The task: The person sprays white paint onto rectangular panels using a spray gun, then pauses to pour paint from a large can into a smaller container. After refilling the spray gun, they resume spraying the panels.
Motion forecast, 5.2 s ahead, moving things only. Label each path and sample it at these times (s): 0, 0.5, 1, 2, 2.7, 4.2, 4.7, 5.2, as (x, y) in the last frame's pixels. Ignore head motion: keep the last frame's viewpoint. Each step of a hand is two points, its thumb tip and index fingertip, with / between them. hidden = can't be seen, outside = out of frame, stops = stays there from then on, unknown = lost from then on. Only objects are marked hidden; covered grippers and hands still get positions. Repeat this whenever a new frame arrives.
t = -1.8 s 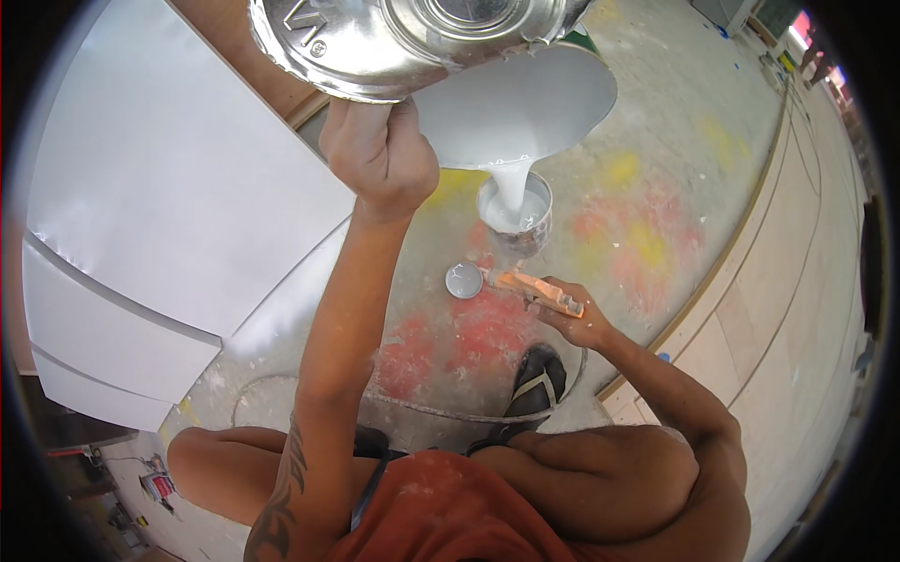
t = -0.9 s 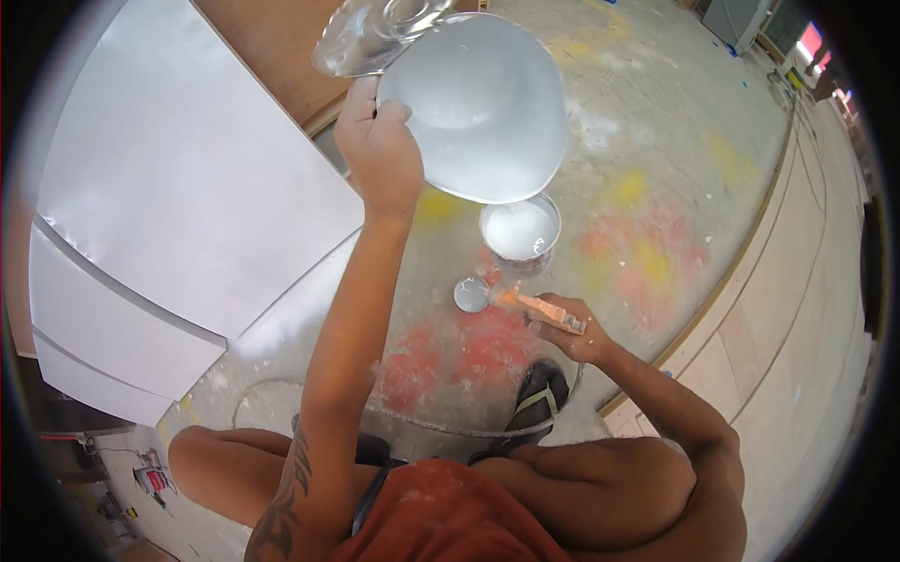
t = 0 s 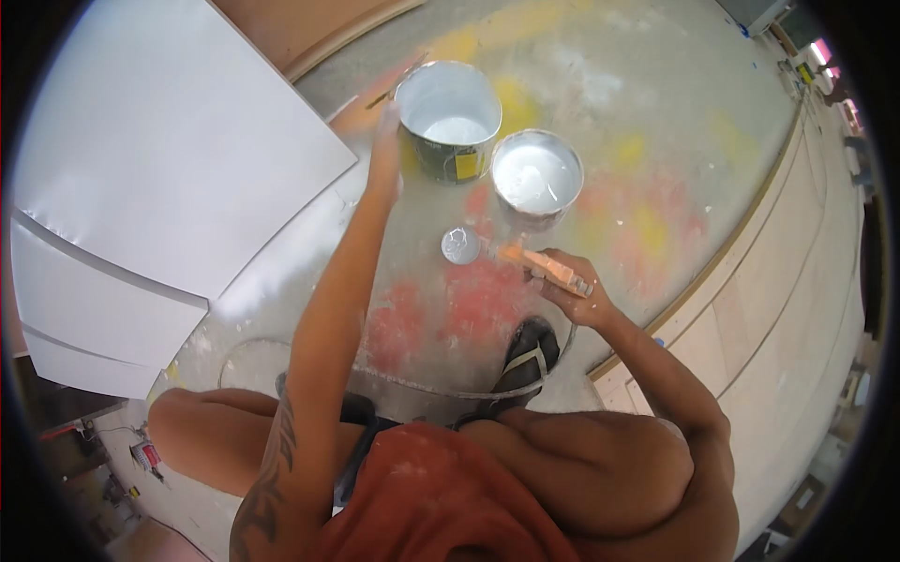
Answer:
orange spray gun with metal cup: (540, 263) (533, 256) (520, 261) (501, 283) (381, 221) (182, 356) (189, 342) (175, 331)
round metal spray cup lid: (460, 246) (463, 246) (373, 159) (373, 220) (185, 105) (129, 344) (135, 328) (120, 312)
paint-stained air hose: (429, 391) (426, 392) (427, 392) (413, 396) (394, 411) (218, 438) (224, 434) (221, 430)
left hand: (400, 118)/(402, 114) (461, 271)/(472, 231) (423, 188)/(374, 119) (447, 252)/(400, 181) (331, 392)/(329, 369) (184, 409)/(182, 411) (185, 416)/(184, 414) (193, 420)/(191, 418)
right hand: (536, 288)/(529, 270) (532, 284)/(527, 270) (527, 289)/(514, 267) (503, 304)/(492, 286) (384, 281)/(378, 245) (183, 370)/(190, 362) (191, 357)/(198, 349) (177, 346)/(182, 340)

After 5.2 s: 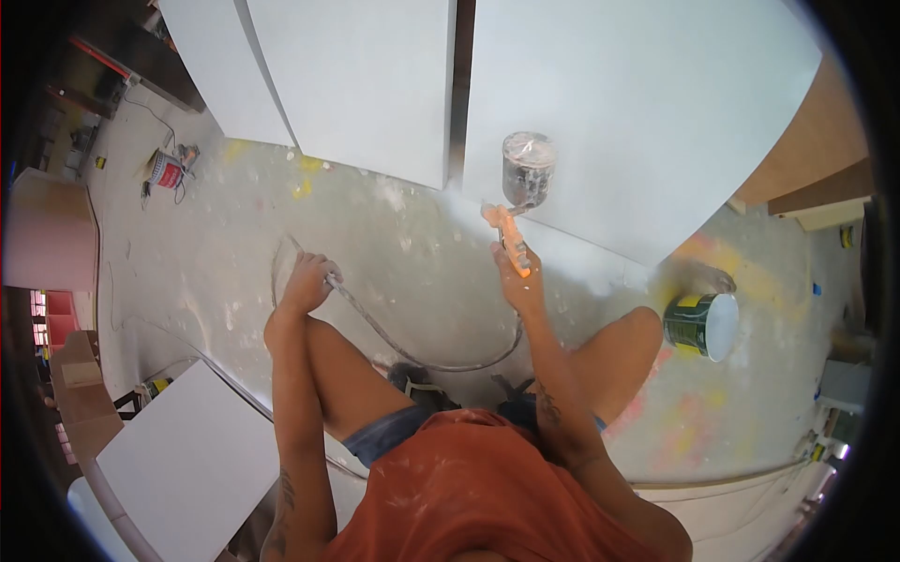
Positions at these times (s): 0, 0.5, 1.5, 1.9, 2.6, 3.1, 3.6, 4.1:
orange spray gun with metal cup: (510, 232) (575, 69) outside outside (500, 225) (485, 250) (483, 249) (564, 70)
round metal spray cup lid: (529, 149) outside hidden outside (515, 138) (493, 178) (496, 173) outside
paint-stained air hose: (415, 360) (437, 326) (441, 315) (433, 313) (420, 382) (412, 381) (412, 389) (437, 335)
left hand: (333, 281)/(337, 279) (337, 271)/(341, 270) (340, 268)/(343, 268) (333, 264)/(338, 260) (340, 269)/(342, 258) (341, 276)/(342, 270) (340, 275)/(343, 271) (350, 266)/(351, 264)
right hand: (496, 249)/(500, 245) (537, 94)/(542, 121) outside outside/(536, 8) (484, 241)/(489, 250) (473, 268)/(478, 270) (469, 266)/(474, 269) (515, 97)/(520, 126)

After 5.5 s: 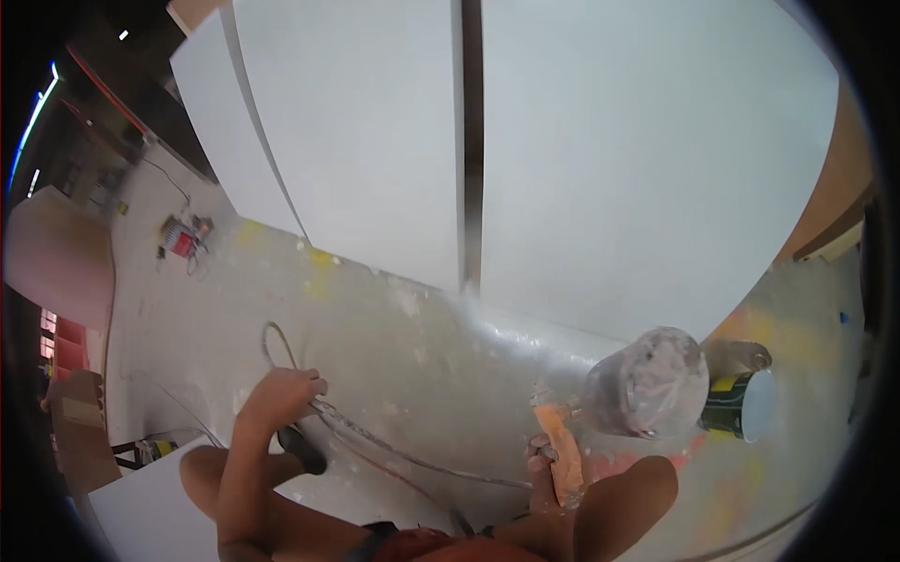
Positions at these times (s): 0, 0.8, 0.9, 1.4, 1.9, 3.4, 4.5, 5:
orange spray gun with metal cup: (565, 433) (364, 396) (352, 393) (361, 400) (287, 293) (199, 192) (239, 219) (304, 313)
round metal spray cup lid: (665, 381) (414, 355) (399, 352) (405, 359) (277, 159) (97, 54) (214, 66) (327, 224)
paint-stained air hose: (415, 461) (254, 381) (252, 374) (232, 376) (214, 360) (201, 292) (208, 317) (211, 372)
left hand: (318, 403)/(314, 396) (253, 281)/(255, 273) (254, 273)/(256, 267) (207, 289)/(207, 286) (200, 304)/(199, 300) stops
right hand: (530, 447)/(537, 431) (344, 392)/(350, 396) (335, 389)/(343, 394) (345, 397)/(346, 406) (274, 297)/(290, 322) (206, 214)/(224, 222) (234, 236)/(247, 254) (285, 326)/(298, 345)

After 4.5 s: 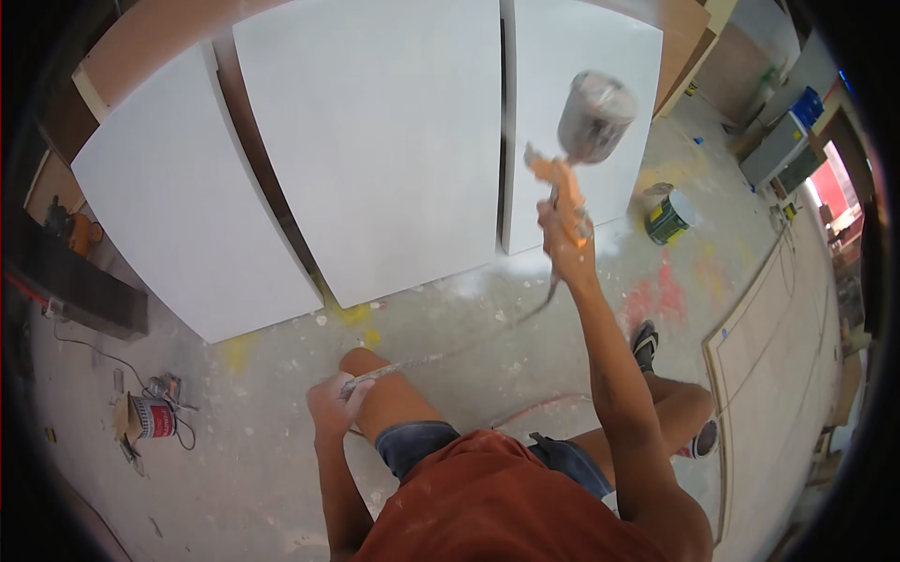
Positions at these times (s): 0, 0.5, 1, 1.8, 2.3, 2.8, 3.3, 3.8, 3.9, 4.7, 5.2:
orange spray gun with metal cup: (565, 183) (529, 272) (556, 183) (542, 129) (511, 296) (529, 148) (501, 299) (499, 143) (512, 141) (483, 192) (490, 292)
round metal spray cup lid: (605, 96) (527, 198) (599, 96) (590, 26) (503, 224) (580, 47) (492, 227) (542, 38) (586, 42) (500, 89) (483, 210)
paint-stained air hose: (464, 347) (465, 421) (450, 342) (436, 339) (445, 428) (430, 332) (429, 422) (420, 328) (404, 309) (425, 367) (428, 430)
left hand: (370, 382)/(353, 388) (375, 386)/(358, 390) (349, 379)/(334, 388) (354, 389)/(338, 396) (332, 387)/(318, 396) (340, 388)/(323, 395) (335, 386)/(321, 395) (334, 388)/(319, 397) (331, 387)/(318, 397) (331, 390)/(316, 400) (325, 391)/(314, 397)
right hand: (540, 206)/(543, 218) (520, 294)/(527, 305) (529, 206)/(532, 224) (510, 154)/(514, 170) (503, 311)/(511, 322) (495, 181)/(497, 195) (494, 317)/(501, 325) (467, 173)/(474, 190) (474, 167)/(476, 184) (463, 224)/(471, 236) (480, 315)/(487, 325)

